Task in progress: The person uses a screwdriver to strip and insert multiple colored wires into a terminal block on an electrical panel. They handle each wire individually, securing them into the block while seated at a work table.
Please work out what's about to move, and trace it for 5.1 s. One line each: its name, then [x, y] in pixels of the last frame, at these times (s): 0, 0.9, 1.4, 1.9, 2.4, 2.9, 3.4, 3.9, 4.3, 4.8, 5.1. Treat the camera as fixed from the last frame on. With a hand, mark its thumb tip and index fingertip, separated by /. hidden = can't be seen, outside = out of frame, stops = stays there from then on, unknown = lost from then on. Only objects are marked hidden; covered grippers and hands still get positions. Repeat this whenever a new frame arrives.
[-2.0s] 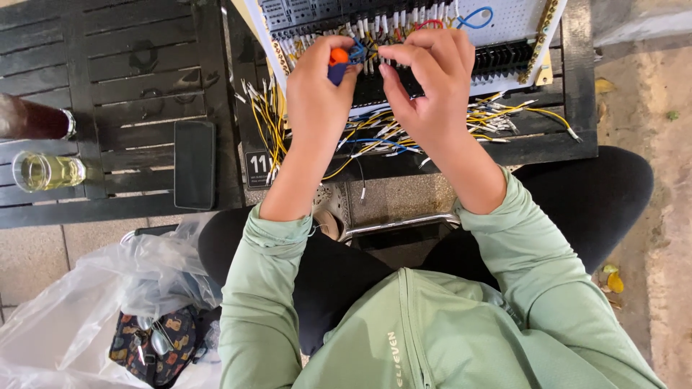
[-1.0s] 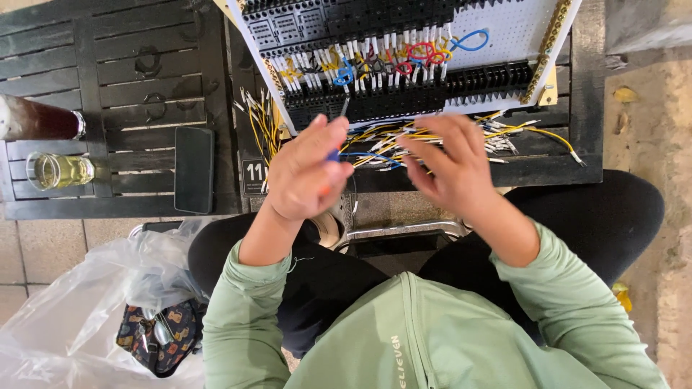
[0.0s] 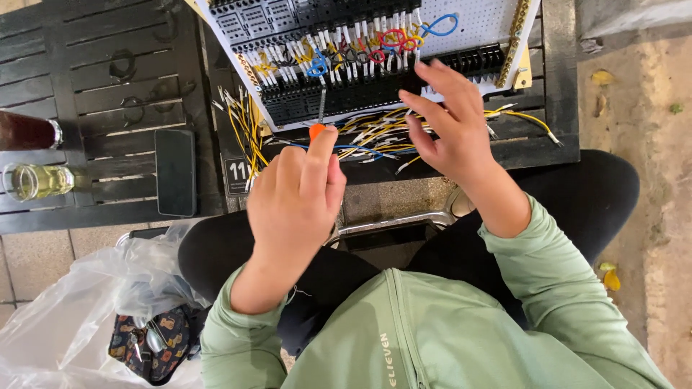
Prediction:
orange and blue screwdriver: [318, 130] [347, 357] [331, 360] [366, 181] [365, 160] [373, 164] [372, 167] [369, 170] [336, 164] [274, 91] [277, 76]
black wire with white ends: hidden hidden hidden hidden hidden hidden [437, 109] [407, 139] [373, 169] [310, 125] [312, 113]
left hand: [329, 154]/[327, 132] [366, 375]/[394, 358] [330, 386]/[370, 369] [374, 179]/[376, 160] [370, 152]/[365, 140] [370, 157]/[365, 151] [363, 163]/[366, 156] [396, 159]/[389, 135] [364, 152]/[359, 145] [293, 78]/[301, 82] [293, 65]/[302, 68]
right hand: [409, 110]/[401, 95] [397, 138]/[403, 144] [392, 136]/[394, 138] [425, 107]/[427, 102] [404, 136]/[409, 136] [406, 135]/[411, 137] [429, 115]/[428, 114] [414, 132]/[417, 130] [370, 153]/[368, 146] [326, 177]/[317, 156] [326, 168]/[320, 149]

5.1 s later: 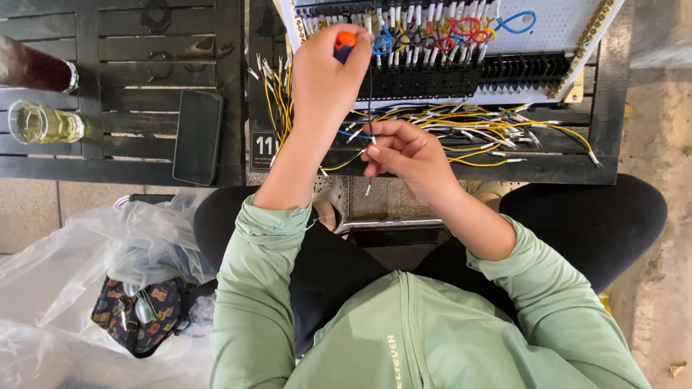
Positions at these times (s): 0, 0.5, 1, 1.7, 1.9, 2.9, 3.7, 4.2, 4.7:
orange and blue screwdriver: [344, 45] [344, 45] [342, 42] [342, 43] [343, 42] [341, 37] [302, 12] [334, 17] [352, 28]
left hand: [365, 36]/[369, 42] [366, 37]/[370, 42] [364, 37]/[370, 43] [367, 33]/[370, 41] [369, 30]/[372, 41] [368, 31]/[372, 36] [287, 28]/outside [313, 44]/[288, 2] [341, 60]/[336, 37]
right hand: [372, 152]/[367, 132] [373, 152]/[368, 132] [376, 149]/[370, 133] [378, 151]/[370, 135] [378, 151]/[371, 133] [383, 149]/[373, 130] [383, 141]/[375, 125] stops

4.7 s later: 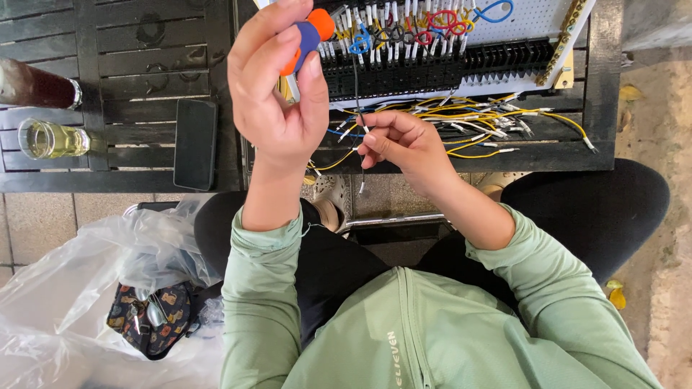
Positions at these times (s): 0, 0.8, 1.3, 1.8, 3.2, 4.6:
orange and blue screwdriver: [311, 30] [331, 34] [321, 33] [332, 32] [340, 40] [286, 51]
black wire with white ends: [357, 81] [359, 92] [357, 80] [358, 82] hidden [358, 58]
left hand: [305, 61]/[294, 40] [357, 68]/[352, 40] [323, 64]/[341, 36] [344, 59]/[330, 37] [371, 67]/[363, 46] [251, 80]/[236, 57]
right hand: [369, 140]/[361, 122] [370, 138]/[363, 120] [370, 137]/[363, 120] [370, 136]/[362, 120] [377, 71]/[377, 51] [361, 108]/[364, 85]

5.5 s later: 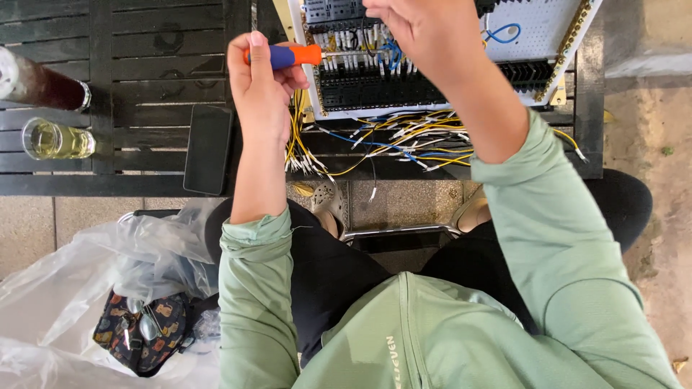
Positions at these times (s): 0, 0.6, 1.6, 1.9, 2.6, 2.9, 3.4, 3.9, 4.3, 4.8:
orange and blue screwdriver: [305, 55] [315, 63] [314, 67] [312, 68] [315, 67] [282, 66] [345, 113] [394, 125] [391, 121] [382, 116]
black wire with white ends: [368, 22] [365, 60] [378, 58] [377, 60] [378, 59] [381, 57] [377, 62] [375, 59] [378, 51] [390, 49]
left hand: [255, 38]/[264, 45] [265, 55]/[280, 62] [274, 64]/[277, 66] [272, 65]/[275, 67] [278, 64]/[279, 66] [258, 67]/[236, 62] [348, 127]/[328, 124] [417, 153]/[432, 148] [409, 159]/[419, 156] [386, 153]/[397, 151]
right hand: [376, 7]/[372, 8] [361, 63]/[375, 73] [378, 56]/[382, 61] [377, 56]/[381, 60] [379, 57]/[382, 62] [381, 58]/[384, 64] [379, 65]/[387, 68] [378, 68]/[385, 63] [376, 55]/[387, 43] [404, 47]/[404, 40]

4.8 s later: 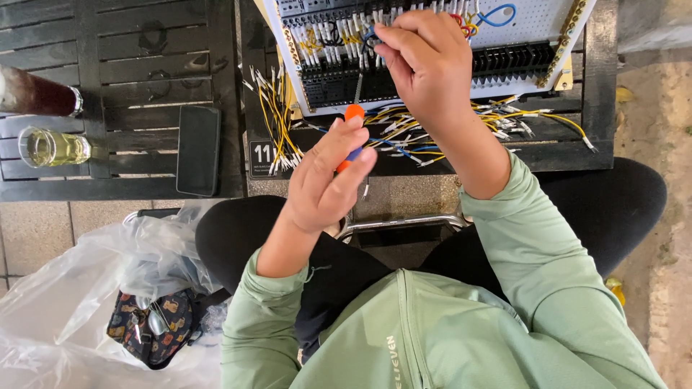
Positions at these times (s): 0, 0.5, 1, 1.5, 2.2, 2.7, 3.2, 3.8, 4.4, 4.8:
orange and blue screwdriver: [354, 117] [352, 140] [360, 101] [358, 103] [355, 144] [306, 61] [311, 50] [313, 46] stops
black wire with white ends: hidden hidden hidden [446, 99] [397, 173] [349, 114] [352, 106] [359, 101] [358, 99] [357, 82]
left hand: [362, 154]/[369, 153] [338, 166]/[307, 143] [335, 126]/[331, 119] [348, 127]/[342, 111] [391, 144]/[381, 127] [342, 56]/[331, 54] [346, 45]/[327, 48] [345, 39]/[327, 43] stops
right hand: [380, 38]/[379, 30] [464, 102]/[463, 90] [438, 127]/[444, 130] [458, 110]/[459, 108] [398, 178]/[394, 177] [360, 162]/[357, 153] [364, 151]/[361, 139] [368, 148]/[365, 136] [371, 141]/[365, 133] [366, 104]/[362, 91]

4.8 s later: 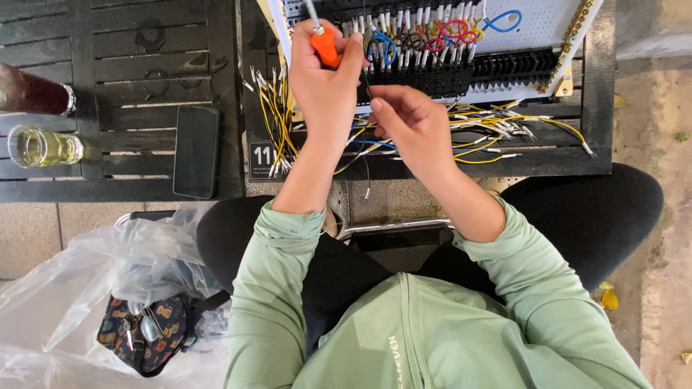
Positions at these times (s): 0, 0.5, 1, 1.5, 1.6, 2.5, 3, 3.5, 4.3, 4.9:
orange and blue screwdriver: [322, 41] [304, 37] [307, 37] [357, 38] [356, 35] [353, 28] [346, 31] [340, 32] [362, 37] [360, 34]
black wire with white ends: [367, 82] [361, 58] [361, 56] hidden hidden hidden [371, 48] [362, 53] hidden hidden
left hand: [356, 37]/[338, 43] [310, 73]/[293, 33] [310, 50]/[277, 28] [384, 61]/[382, 69] [389, 51]/[382, 35] [372, 37]/outside [373, 23]/outside [362, 21]/outside [385, 28]/outside [386, 45]/outside
right hand: [375, 104]/[370, 91] [359, 67]/[357, 79] [362, 63]/[357, 72] [366, 82]/[368, 85] [365, 80]/[372, 94] [360, 67]/[361, 77] [364, 63]/[362, 73] [365, 63]/[361, 68] [359, 56]/[355, 68] [361, 54]/[355, 66]

